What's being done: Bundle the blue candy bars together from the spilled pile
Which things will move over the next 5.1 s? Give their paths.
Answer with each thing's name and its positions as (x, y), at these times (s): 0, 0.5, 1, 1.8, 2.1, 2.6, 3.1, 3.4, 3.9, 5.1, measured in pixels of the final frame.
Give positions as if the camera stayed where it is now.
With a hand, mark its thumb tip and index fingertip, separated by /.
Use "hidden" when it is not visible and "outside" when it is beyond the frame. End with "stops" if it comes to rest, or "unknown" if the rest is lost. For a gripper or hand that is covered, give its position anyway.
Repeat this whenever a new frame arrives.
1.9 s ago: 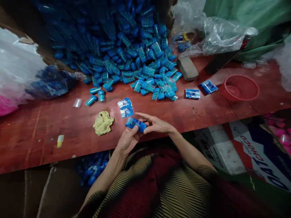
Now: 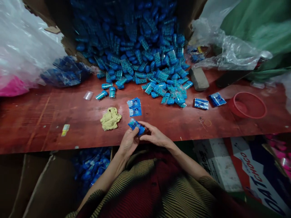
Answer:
blue label sleeve: (135, 112) (135, 112) (135, 112) (135, 112) (134, 111) (134, 118) (137, 120) (138, 118) (140, 122) (138, 128)
left hand: (141, 127)/(142, 126) (87, 151)/(85, 149) (114, 118)/(107, 111) (120, 119)/(114, 113) (130, 121)/(127, 116) (137, 118)/(135, 117) (138, 119)/(136, 120) (141, 116)/(139, 118) (139, 121)/(138, 123) (133, 124)/(136, 128)
right hand: (139, 138)/(135, 121) (136, 118)/(134, 110) (121, 124)/(118, 113) (137, 109)/(137, 106) (137, 110)/(136, 110) (136, 117)/(136, 113) (140, 117)/(139, 122) (142, 115)/(143, 121) (141, 110)/(144, 118) (142, 128)/(141, 115)

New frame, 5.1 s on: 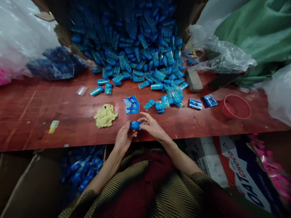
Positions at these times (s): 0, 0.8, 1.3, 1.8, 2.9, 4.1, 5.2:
blue label sleeve: (135, 125) (129, 128) (131, 125) (131, 126) (129, 129) (131, 128) (135, 130)
blue candy bottle: (150, 104) (148, 107) (145, 112) (142, 127) (141, 128) (135, 131) (138, 132)
left hand: (130, 121)/(132, 125) (126, 125)/(128, 130) (125, 125)/(128, 129) (126, 123)/(129, 127) (124, 125)/(127, 129) (131, 126)/(131, 125) (140, 135)/(143, 129)
right hand: (139, 125)/(138, 113) (147, 108)/(145, 105) (147, 114)/(144, 108) (145, 130)/(138, 123) (145, 131)/(138, 123) (138, 135)/(133, 125) (143, 138)/(135, 120)

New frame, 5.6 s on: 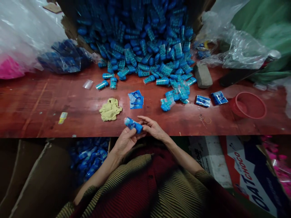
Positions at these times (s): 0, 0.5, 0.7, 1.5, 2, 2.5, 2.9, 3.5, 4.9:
blue label sleeve: (136, 104) (136, 104) (135, 104) (132, 105) (135, 110) (140, 109) (140, 113) stops
blue candy bottle: (165, 105) (165, 105) (165, 105) (165, 105) (165, 105) (165, 105) (164, 103) (158, 105) (148, 115)
left hand: (135, 128)/(138, 124) (73, 155)/(84, 150) (108, 131)/(114, 131) (133, 107)/(131, 108) (137, 109)/(135, 109) (141, 107)/(140, 109) (136, 110)/(136, 114) (132, 114)/(135, 116) (133, 113)/(136, 116)
right hand: (141, 127)/(136, 117) (140, 104)/(139, 100) (140, 99)/(140, 99) (136, 107)/(135, 108) (137, 108)/(138, 111) (142, 106)/(143, 113) (163, 102)/(169, 98) (159, 108)/(157, 101) (150, 120)/(145, 115)

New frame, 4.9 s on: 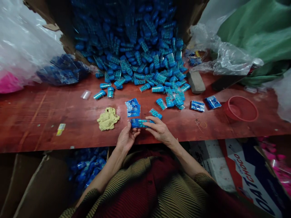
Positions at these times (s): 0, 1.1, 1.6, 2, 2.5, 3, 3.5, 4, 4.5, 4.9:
blue candy bottle: (145, 124) (143, 125) (143, 122) (139, 126) (138, 131) (141, 128) (140, 125) stops
left hand: (131, 121)/(134, 125) (136, 121)/(135, 121) (134, 119)/(134, 119) (136, 120)/(136, 121) (138, 127)/(141, 123) (140, 123)/(144, 121) (140, 123)/(140, 122) (133, 120)/(130, 123) (131, 121)/(130, 126) (135, 121)/(135, 122)
right hand: (147, 128)/(142, 124) (144, 129)/(143, 120) (145, 126)/(145, 120) (144, 129)/(140, 123) (142, 143)/(139, 116) (145, 133)/(142, 116) (144, 128)/(143, 119) (143, 129)/(144, 117) (145, 128)/(144, 119) (145, 127)/(146, 120)

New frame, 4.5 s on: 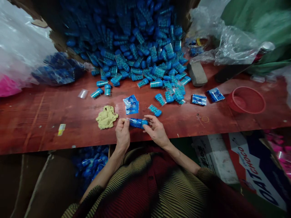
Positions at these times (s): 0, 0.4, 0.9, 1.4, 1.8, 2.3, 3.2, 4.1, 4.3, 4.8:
left hand: (129, 119)/(128, 124) (133, 119)/(133, 120) (137, 122)/(140, 117) (139, 120)/(142, 118) (141, 121)/(144, 116) (143, 123)/(146, 117) (143, 125)/(142, 121) (142, 125)/(139, 121) (142, 123)/(138, 121) (139, 122)/(138, 123)
right hand: (143, 125)/(142, 117) (143, 125)/(144, 117) (142, 132)/(142, 114) (144, 131)/(141, 113) (146, 127)/(143, 110) (145, 130)/(143, 111) (141, 130)/(139, 117) (139, 133)/(138, 116) (140, 129)/(138, 116) (144, 127)/(137, 121)

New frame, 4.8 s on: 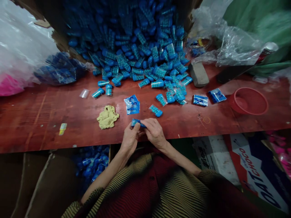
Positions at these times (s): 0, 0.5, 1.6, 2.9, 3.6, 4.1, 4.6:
blue label sleeve: (137, 124) (138, 125) (140, 130) (78, 136) stops
blue candy bottle: (139, 124) (139, 125) (141, 130) (79, 135) stops
left hand: (140, 123)/(139, 123) (139, 123)/(137, 121) (140, 125)/(138, 128) (118, 117)/(112, 110) (121, 112)/(117, 108) (128, 117)/(128, 114) (127, 117)/(127, 115)
right hand: (144, 127)/(138, 121) (144, 125)/(141, 119) (144, 124)/(142, 121) (135, 109)/(135, 110) (134, 107)/(135, 105) (135, 107)/(135, 107) (134, 110)/(135, 109)

